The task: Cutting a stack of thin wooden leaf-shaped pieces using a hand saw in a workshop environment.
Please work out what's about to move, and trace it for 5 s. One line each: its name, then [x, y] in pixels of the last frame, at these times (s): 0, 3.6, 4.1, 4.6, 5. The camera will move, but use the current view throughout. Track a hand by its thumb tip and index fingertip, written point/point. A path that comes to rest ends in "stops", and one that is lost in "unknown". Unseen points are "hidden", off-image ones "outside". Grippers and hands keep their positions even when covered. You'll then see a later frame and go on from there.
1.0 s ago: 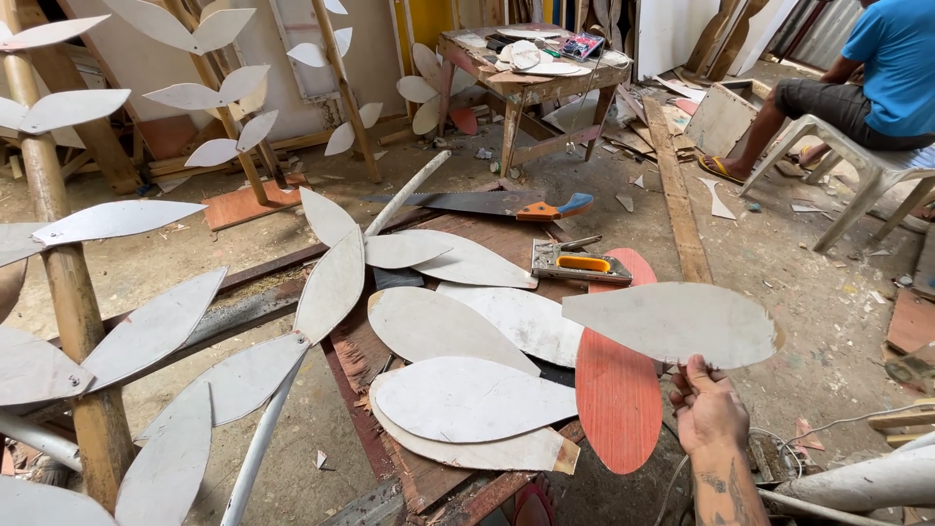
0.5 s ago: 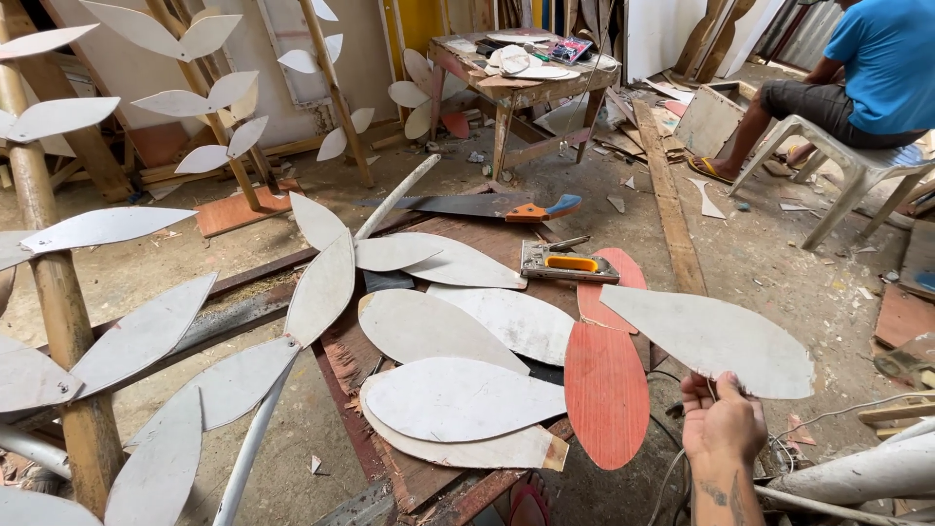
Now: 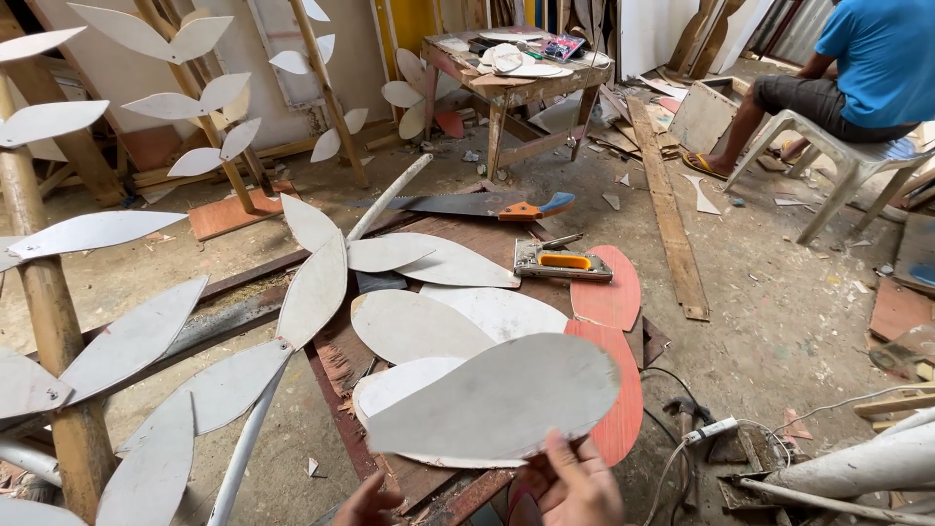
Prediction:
white wooden leaf piece with a chipped edge: [500, 397] [416, 380] stops
long red wooden leaf piece: [619, 402] [619, 402] [619, 402] [619, 402] [597, 389]

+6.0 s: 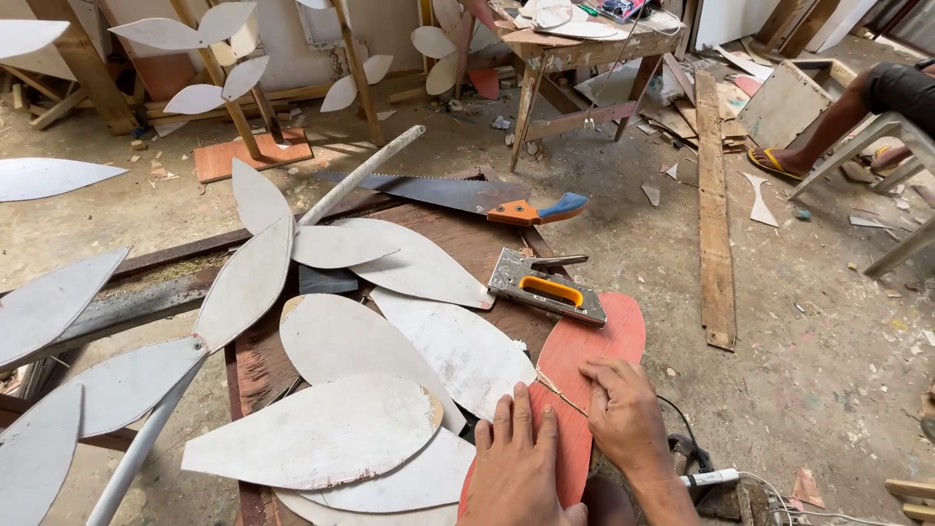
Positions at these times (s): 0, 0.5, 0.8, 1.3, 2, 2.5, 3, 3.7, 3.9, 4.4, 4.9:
long red wooden leaf piece: [548, 450] [549, 449] [551, 448] [556, 445] [551, 447] [546, 450] [552, 459] [539, 460] [536, 452] [534, 453] [526, 450]
left hand: [577, 511]/[548, 408] [575, 508]/[548, 406] [575, 509]/[546, 405] [575, 515]/[550, 400] [578, 511]/[554, 407] [571, 510]/[548, 406] [585, 510]/[549, 405] [570, 513]/[549, 407] [568, 509]/[549, 404] [563, 504]/[545, 400] [555, 497]/[542, 397]
right hand: [597, 382]/[579, 366] [576, 392]/[569, 384] [568, 393]/[559, 385] [565, 386]/[556, 385] [575, 392]/[570, 393] [580, 390]/[573, 380] [582, 400]/[568, 386] [586, 398]/[569, 388] [585, 397]/[568, 387] [594, 398]/[574, 374] [580, 405]/[567, 380]

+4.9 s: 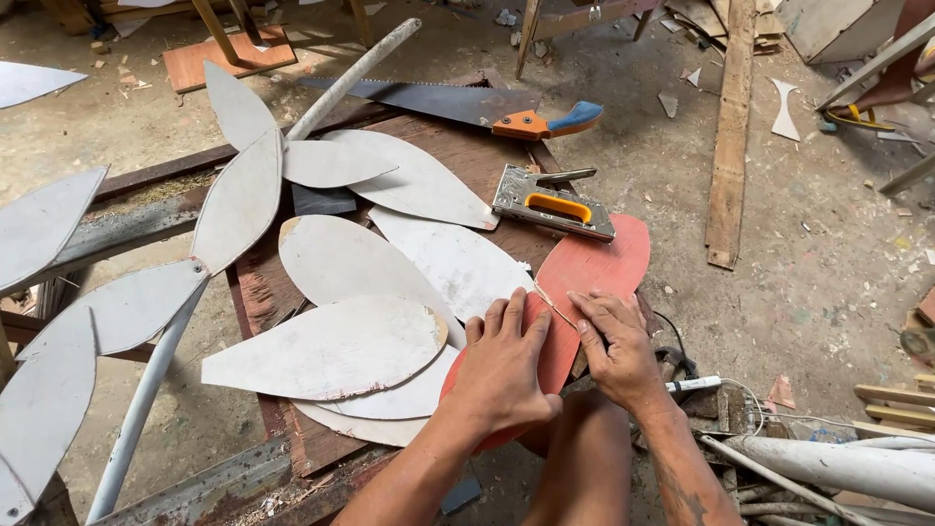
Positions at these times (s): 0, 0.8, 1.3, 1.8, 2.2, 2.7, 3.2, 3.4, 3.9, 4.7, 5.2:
long red wooden leaf piece: [526, 362] [533, 366] [540, 374] [537, 376] [534, 380] [533, 375] [526, 382] [512, 388] [465, 383] [424, 366] [443, 416]
left hand: [553, 405]/[544, 315] [578, 381]/[551, 302] [585, 404]/[544, 303] [579, 395]/[544, 307] [575, 397]/[543, 303] [565, 450]/[530, 342] [535, 453]/[522, 354] [522, 460]/[513, 352] [476, 455]/[469, 345] [438, 432]/[412, 335] [458, 483]/[442, 370]
right hand: [580, 323]/[569, 298] [576, 345]/[577, 315] [584, 339]/[578, 314] [573, 335]/[575, 319] [567, 329]/[575, 322] [573, 328]/[576, 320] [556, 295]/[570, 306] [569, 310]/[569, 298] [586, 284]/[581, 281] [572, 321]/[591, 299] [513, 354]/[516, 329]

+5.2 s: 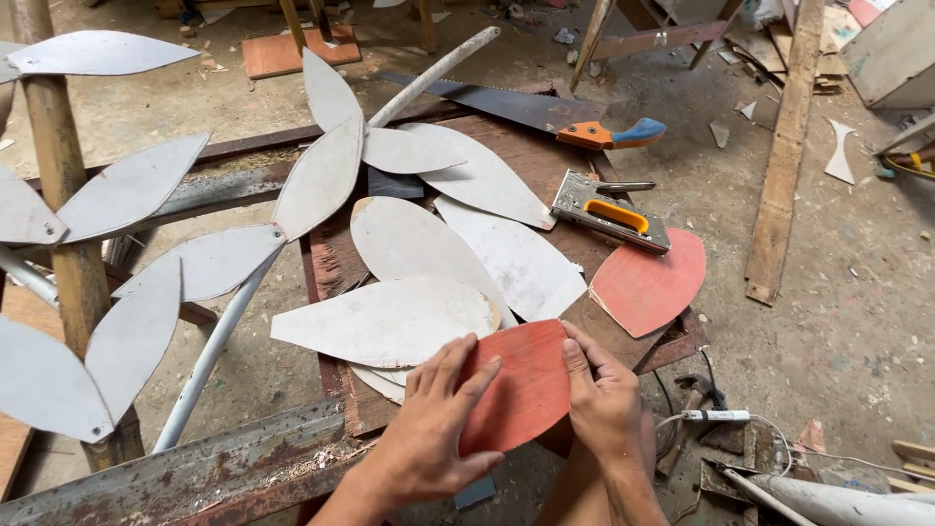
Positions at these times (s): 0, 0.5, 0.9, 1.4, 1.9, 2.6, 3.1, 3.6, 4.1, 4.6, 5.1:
white wooden leaf piece with a chipped edge: [392, 323] [392, 323] [399, 321] [389, 290] [511, 416] [582, 333] [580, 347] [598, 335] [592, 335] [592, 330] [526, 295]
long red wooden leaf piece: [511, 386] [571, 355] [559, 361] [579, 358] [579, 358] [593, 404] [623, 387] [584, 423] [522, 480] [518, 480] [605, 390]
left hand: [500, 462]/[497, 352] [594, 426]/[566, 334] [423, 379]/[393, 278] [384, 400]/[330, 259] [403, 386]/[373, 309] [524, 332]/[521, 313] [521, 358]/[517, 334] [527, 363]/[512, 319] [531, 396]/[514, 335] [516, 401]/[514, 334] [487, 385]/[469, 344]
right hand: [567, 345]/[568, 323] [616, 319]/[623, 300] [610, 321]/[617, 306] [628, 361]/[650, 338] [626, 402]/[620, 385] [595, 394]/[618, 384] [598, 400]/[608, 383] [614, 409]/[616, 380] [642, 397]/[658, 358] [629, 413]/[660, 354] [633, 410]/[661, 375]

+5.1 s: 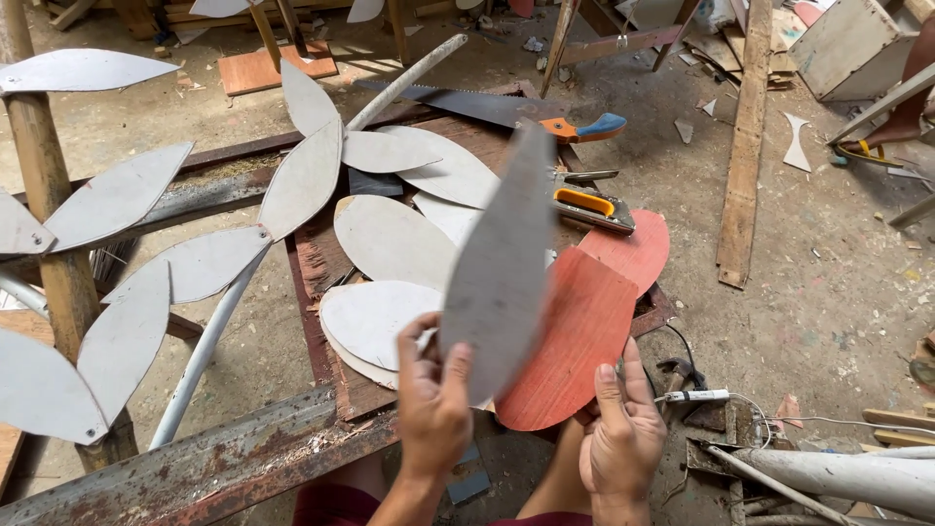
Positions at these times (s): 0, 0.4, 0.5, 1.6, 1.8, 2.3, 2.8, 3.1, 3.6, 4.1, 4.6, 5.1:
white wooden leaf piece with a chipped edge: [500, 270] [563, 302] [564, 302] [554, 314] [549, 315] [547, 314] [548, 314] [526, 303] [568, 254] [613, 262] [620, 267] [621, 262]
long red wooden leaf piece: [570, 340] [600, 358] [603, 358] [513, 267] [511, 266] [511, 266] [579, 401] [598, 352] [568, 346] [572, 365] [570, 368] [562, 365]
left hand: [468, 354]/[450, 319] [541, 387]/[549, 351] [530, 378]/[498, 313] [498, 379]/[479, 334] [493, 380]/[478, 338] [483, 374]/[469, 334] [493, 369]/[483, 339] [475, 364]/[468, 343] [493, 375]/[495, 328] [517, 392]/[507, 343] [514, 390]/[505, 355] [497, 382]/[501, 360]
right hand: [605, 373]/[630, 341] [605, 371]/[613, 341] [607, 373]/[616, 345] [607, 383]/[567, 338] [602, 383]/[567, 338] [587, 379]/[561, 349] [593, 385]/[577, 354] [635, 393]/[625, 384] [603, 384]/[599, 368] [643, 383]/[603, 355] [628, 385]/[597, 350] [617, 382]/[597, 354]

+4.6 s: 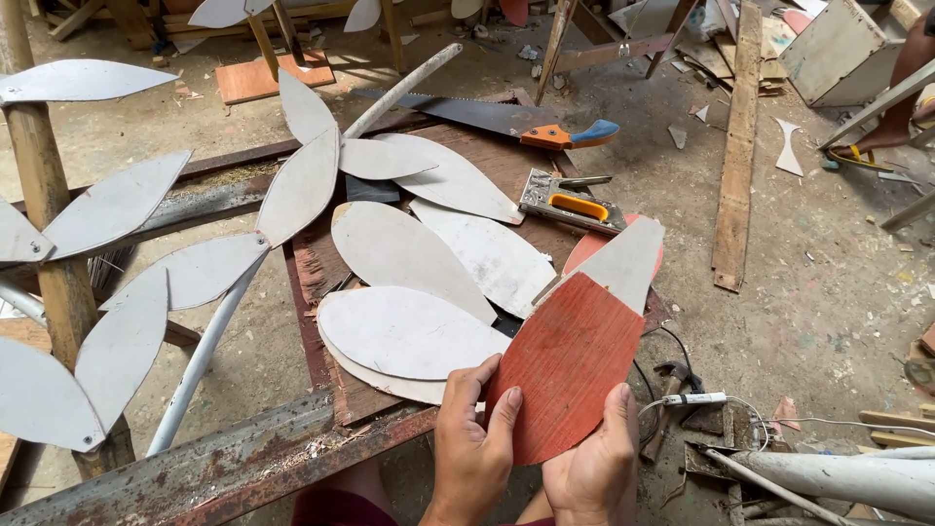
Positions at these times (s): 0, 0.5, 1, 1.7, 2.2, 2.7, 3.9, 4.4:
white wooden leaf piece with a chipped edge: [614, 269] [614, 264] [654, 348] [622, 260] [607, 255] [600, 252] [561, 272] [532, 285]
long red wooden leaf piece: [564, 367] [557, 364] [533, 354] [564, 360] [565, 360] [566, 355] [550, 392] [543, 410]
left hand: [511, 391]/[502, 357] [494, 383]/[497, 362] [465, 381]/[471, 356] [499, 384]/[496, 352] [507, 384]/[498, 344] [541, 462]/[503, 361] [496, 416]/[491, 374] [494, 402]/[489, 365]
right hand: [623, 386]/[593, 351] [613, 383]/[592, 355] [619, 390]/[626, 365] [637, 376]/[577, 332] [627, 358]/[573, 321] [614, 347]/[579, 321] [574, 380]/[567, 357] [564, 394]/[577, 345]

